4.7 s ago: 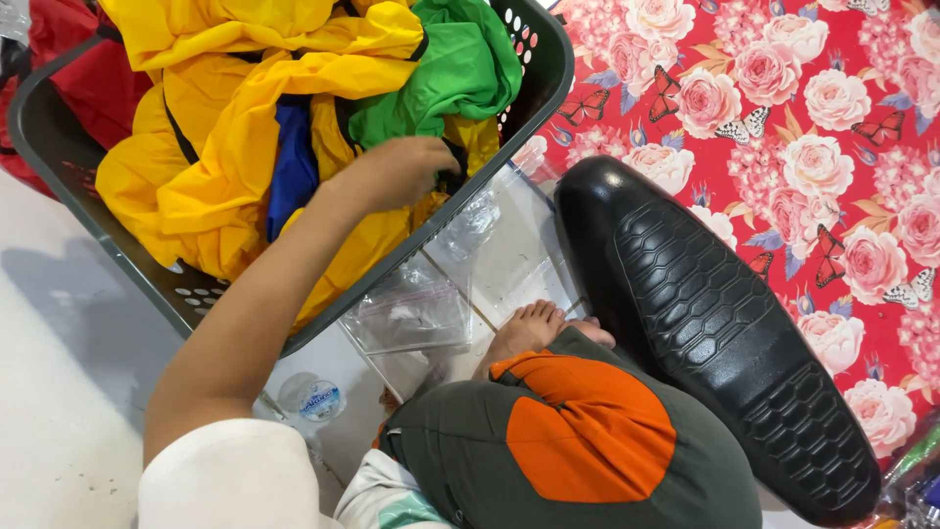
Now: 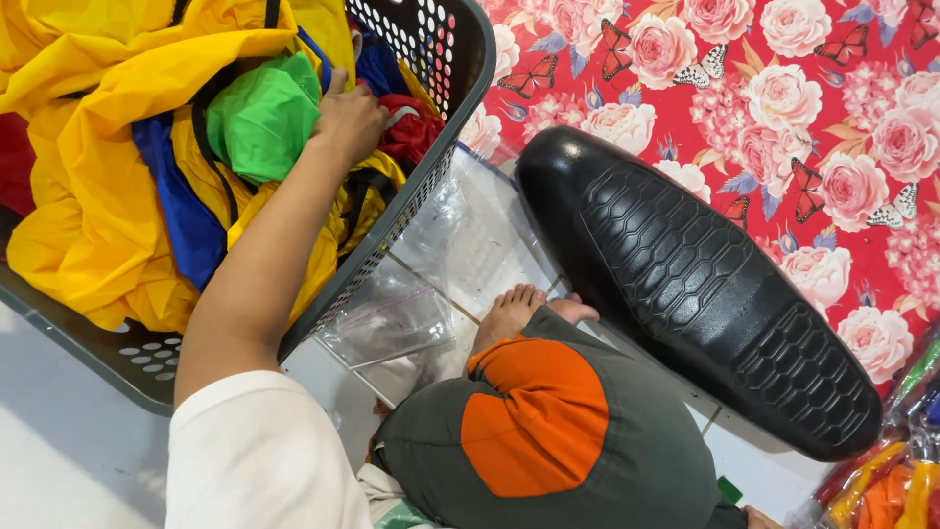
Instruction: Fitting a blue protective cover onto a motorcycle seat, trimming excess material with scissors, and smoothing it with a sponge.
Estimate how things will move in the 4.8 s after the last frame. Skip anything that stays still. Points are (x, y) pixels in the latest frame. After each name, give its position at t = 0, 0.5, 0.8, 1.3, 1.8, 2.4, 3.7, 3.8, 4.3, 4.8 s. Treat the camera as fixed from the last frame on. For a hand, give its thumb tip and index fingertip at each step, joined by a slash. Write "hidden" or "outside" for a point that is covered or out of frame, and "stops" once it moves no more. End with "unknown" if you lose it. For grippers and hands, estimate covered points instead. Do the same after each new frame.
blue seat cover with black elastic edge: (379, 66) (379, 66) (378, 63) (422, 3) outside (890, 317) outside outside outside outside
left hand: (376, 117)/(373, 110) (392, 123)/(384, 121) (377, 90)/(373, 38) outside outside outside (756, 424)/(735, 398) (762, 435)/(743, 417) (748, 436)/(748, 417) (702, 321)/(666, 293)

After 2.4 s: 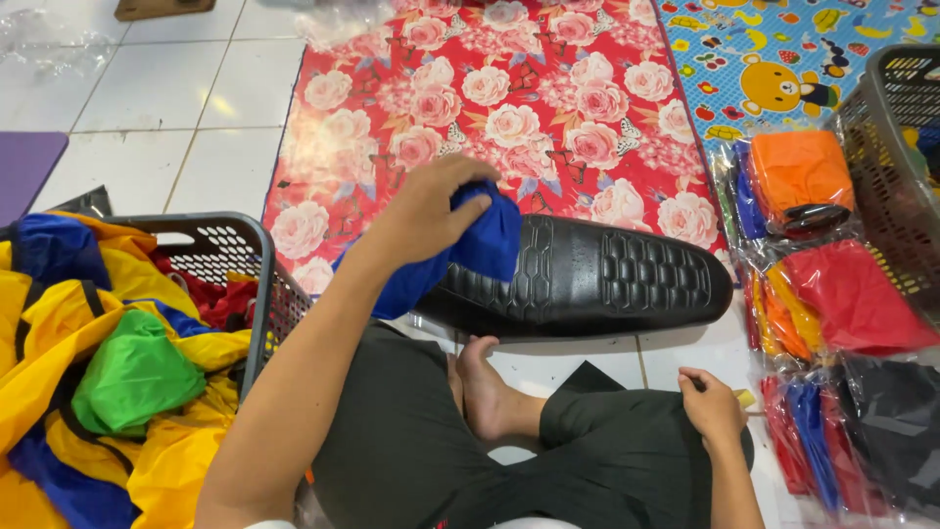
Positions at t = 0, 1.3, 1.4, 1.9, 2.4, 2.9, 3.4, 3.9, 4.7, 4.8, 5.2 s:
blue seat cover with black elastic edge: (448, 250) (633, 355) (634, 358) (671, 323) (694, 326) (568, 204) (511, 267) (502, 271) stops
left hand: (480, 205)/(495, 179) (516, 345)/(510, 339) (518, 348)/(520, 346) (516, 355)/(535, 343) (490, 308)/(474, 307) (426, 201)/(435, 202) (436, 305)/(428, 302) (428, 294)/(430, 301) (400, 302)/(406, 306) (396, 304)/(403, 308) (418, 307)/(417, 304)
right hand: (684, 379)/(681, 376) (769, 295)/(798, 308) (784, 289)/(816, 307) unknown

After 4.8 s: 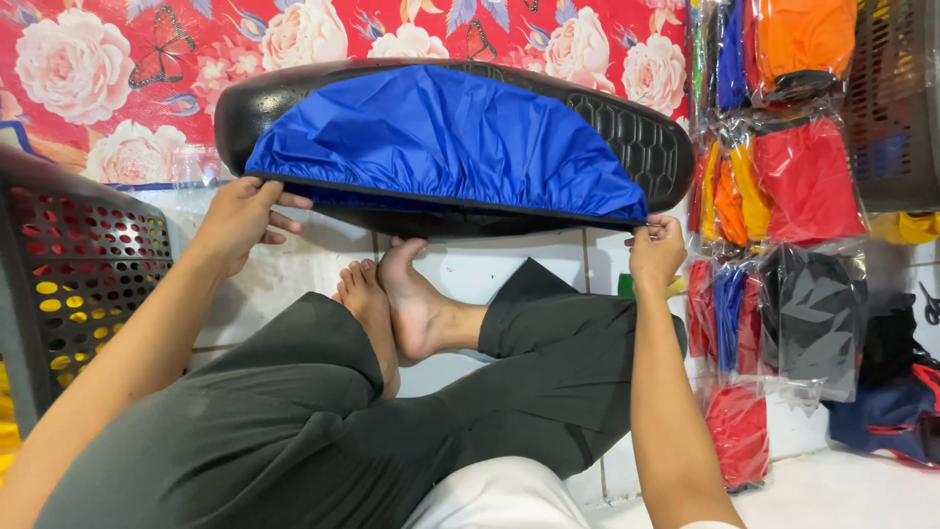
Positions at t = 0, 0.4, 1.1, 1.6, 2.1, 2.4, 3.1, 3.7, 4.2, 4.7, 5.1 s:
blue seat cover with black elastic edge: (444, 144) (440, 139) (428, 142) (397, 147) (376, 182) (392, 178) (404, 180) (556, 178) (588, 336) (476, 266) (478, 389)
black-handled scissors: hidden hidden hidden hidden hidden hidden hidden (696, 399) (657, 425) (696, 416) (813, 335)
left hand: (277, 183)/(291, 185) (313, 192)/(312, 180) (348, 225)/(357, 232) (438, 213)/(456, 180) (459, 231)/(478, 208) (462, 234)/(477, 213) (453, 219)/(459, 198) (489, 232)/(501, 173) (567, 234)/(579, 204) (559, 253)/(571, 213) (549, 277)/(590, 236)
right hand: (642, 226)/(646, 220) (613, 234)/(629, 228) (457, 207)/(459, 193) (471, 214)/(466, 202) (480, 227)/(491, 218) (479, 230)/(492, 226) (653, 281)/(656, 270) (685, 396)/(696, 398) (646, 435)/(655, 436) (692, 415)/(709, 416) (784, 365)/(824, 352)

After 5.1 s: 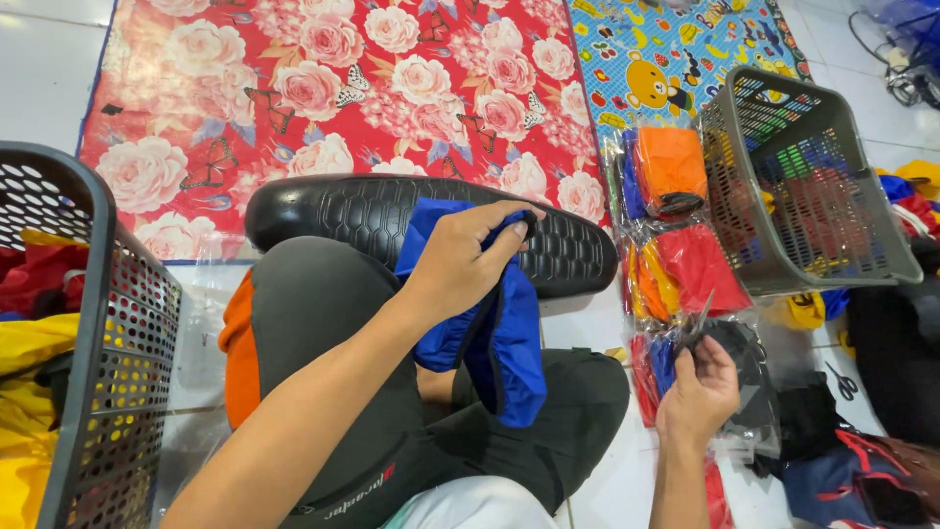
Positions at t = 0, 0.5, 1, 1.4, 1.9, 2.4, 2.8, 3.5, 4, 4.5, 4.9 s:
blue seat cover with black elastic edge: (482, 312) (434, 238) (453, 272) (447, 265) (443, 265) (443, 269) (450, 276) (439, 263) (439, 263) (434, 264) (431, 264)
black-handled scissors: (695, 331) (590, 344) (600, 308) (598, 308) (595, 306) (599, 306) (614, 308) (604, 297) stops
left hand: (518, 234)/(536, 215) (533, 258)/(529, 228) (538, 272)/(544, 262) (537, 274)/(549, 263) (533, 276)/(545, 265) (533, 278)/(543, 266) (535, 267)/(543, 246) (540, 278)/(540, 256) (538, 275)/(537, 257) (537, 274)/(535, 258) (535, 276)/(526, 262)
right hand: (683, 356)/(704, 342) (594, 371)/(599, 333) (602, 348)/(621, 303) (600, 348)/(617, 304) (597, 342)/(615, 302) (599, 332)/(623, 307) (598, 339)/(636, 301) (595, 332)/(635, 299) (592, 332)/(633, 301) stops

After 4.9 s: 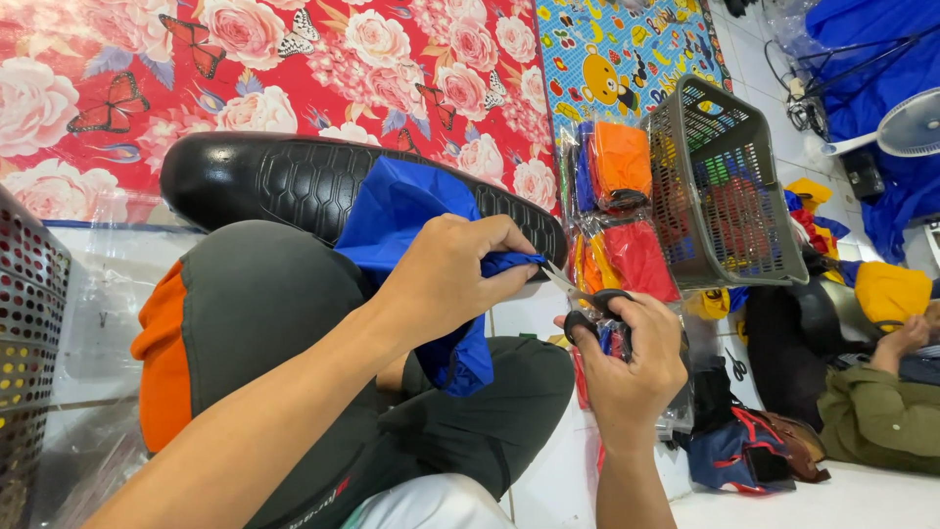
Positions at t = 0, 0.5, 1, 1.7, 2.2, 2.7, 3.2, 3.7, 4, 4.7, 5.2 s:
left hand: (529, 274)/(521, 258) (522, 276)/(514, 259) (519, 277)/(510, 260) (515, 274)/(504, 257) (516, 275)/(506, 262) (523, 270)/(523, 248) (517, 271)/(540, 244) (516, 275)/(528, 241) (514, 276)/(523, 242) (518, 279)/(528, 247) (517, 275)/(532, 244)

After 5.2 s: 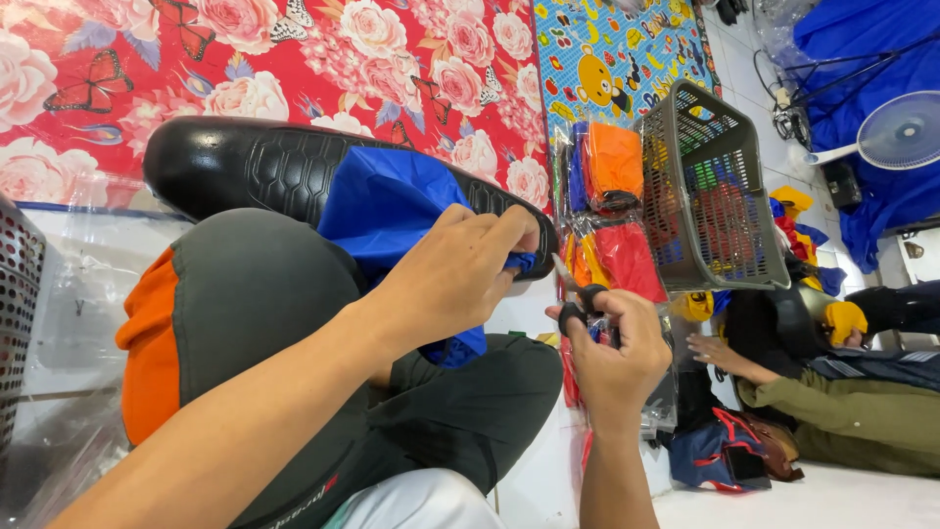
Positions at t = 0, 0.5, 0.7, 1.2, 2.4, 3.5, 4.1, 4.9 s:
blue seat cover with black elastic edge: (404, 232) (452, 298) (443, 300) (433, 288) (425, 288) (425, 296) (426, 296) (423, 284)
black-handled scissors: (571, 291) (572, 293) (570, 293) (563, 289) (561, 290) (560, 293) (559, 293) (611, 319)
left hand: (512, 271)/(528, 240) (515, 258)/(535, 226) (514, 261)/(539, 233) (516, 259)/(540, 248) (514, 263)/(534, 254) (511, 264)/(535, 261) (511, 266)/(534, 262) (509, 262)/(527, 242)
right hand: (564, 315)/(594, 303) (546, 326)/(596, 297) (550, 329)/(595, 298) (552, 330)/(596, 300) (552, 324)/(591, 303) (555, 325)/(590, 303) (556, 330)/(586, 303) (594, 338)/(613, 328)

